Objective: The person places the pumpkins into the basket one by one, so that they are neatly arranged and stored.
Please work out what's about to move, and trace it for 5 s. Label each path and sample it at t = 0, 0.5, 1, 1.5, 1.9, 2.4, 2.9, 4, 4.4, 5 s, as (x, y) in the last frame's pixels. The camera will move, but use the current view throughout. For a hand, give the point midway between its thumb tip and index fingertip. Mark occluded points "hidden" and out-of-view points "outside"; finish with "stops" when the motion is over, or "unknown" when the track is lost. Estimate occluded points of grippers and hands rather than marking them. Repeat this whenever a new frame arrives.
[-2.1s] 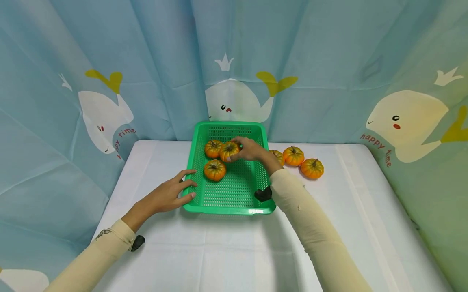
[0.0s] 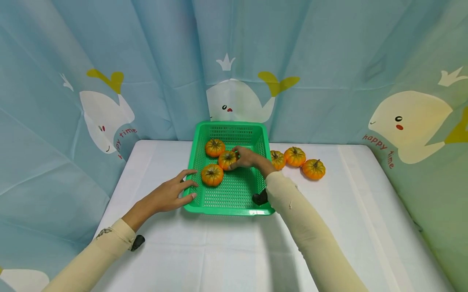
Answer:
small orange pumpkin: (229, 161) (224, 163) (223, 164) (220, 164) (216, 164) stops
small orange pumpkin: (212, 175) (212, 180) (212, 183) (212, 185) stops
right hand: (239, 159) (235, 161) (234, 163) (232, 163) (228, 163) (227, 163) (229, 158) (271, 139) (302, 143) (322, 159)

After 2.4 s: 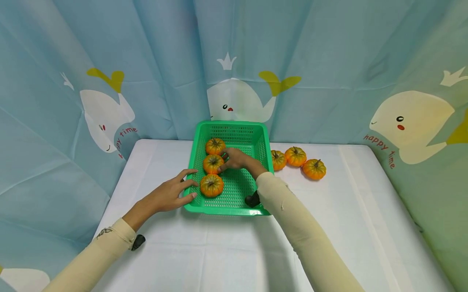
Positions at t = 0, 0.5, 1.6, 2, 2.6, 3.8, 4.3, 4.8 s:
right hand: (227, 162) (229, 158) (272, 139) (303, 143) (322, 159) (324, 167) (323, 167) (325, 164)

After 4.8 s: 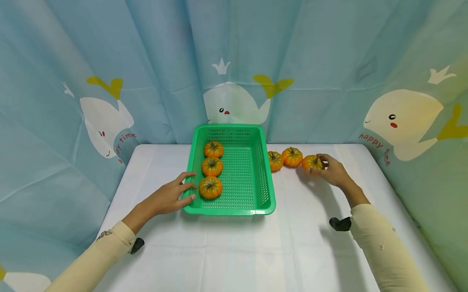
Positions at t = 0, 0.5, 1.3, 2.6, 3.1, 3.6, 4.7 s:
small orange pumpkin: (312, 165) (303, 151) (283, 148) (263, 147) (254, 146) (247, 145) (239, 146)
right hand: (321, 163) (310, 148) (293, 146) (270, 144) (261, 143) (254, 142) (245, 143)

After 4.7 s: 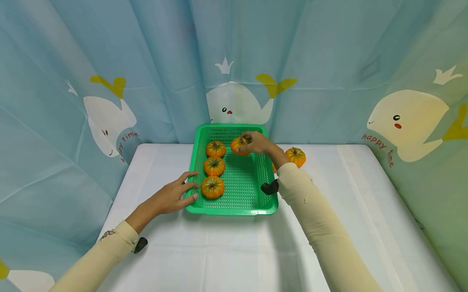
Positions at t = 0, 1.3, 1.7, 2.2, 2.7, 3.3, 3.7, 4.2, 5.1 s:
right hand: (248, 143) (247, 147) (247, 149) (248, 148) (247, 149) (247, 149) (246, 146) (246, 139) (275, 138)

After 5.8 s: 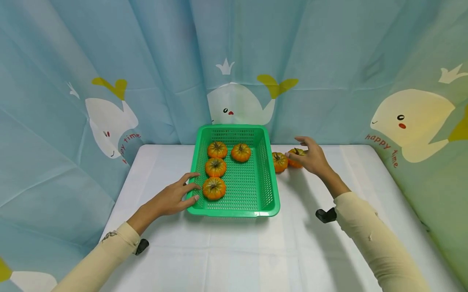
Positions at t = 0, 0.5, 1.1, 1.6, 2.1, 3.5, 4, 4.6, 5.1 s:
small orange pumpkin: (295, 158) (295, 158) (297, 158) (297, 161) (298, 162) (305, 162) (301, 156) (291, 155) (282, 156)
right hand: (300, 146) (310, 155) (308, 157) (308, 158) (310, 159) (315, 160) (310, 154) (302, 152) (293, 153)

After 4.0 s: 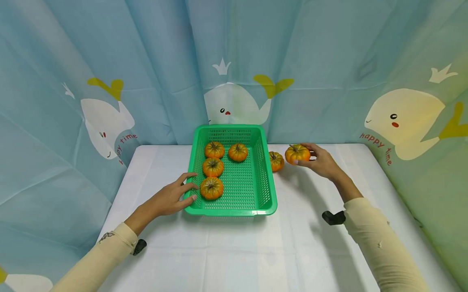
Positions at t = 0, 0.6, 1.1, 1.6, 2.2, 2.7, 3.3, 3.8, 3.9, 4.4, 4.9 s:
small orange pumpkin: (297, 155) (288, 154) (279, 155) (273, 153) (264, 150) (256, 150) (248, 150) (244, 151) (242, 151) (237, 156) (234, 161)
right hand: (306, 153) (298, 151) (289, 152) (282, 151) (273, 147) (265, 147) (256, 148) (252, 147) (250, 148) (246, 154) (243, 158)

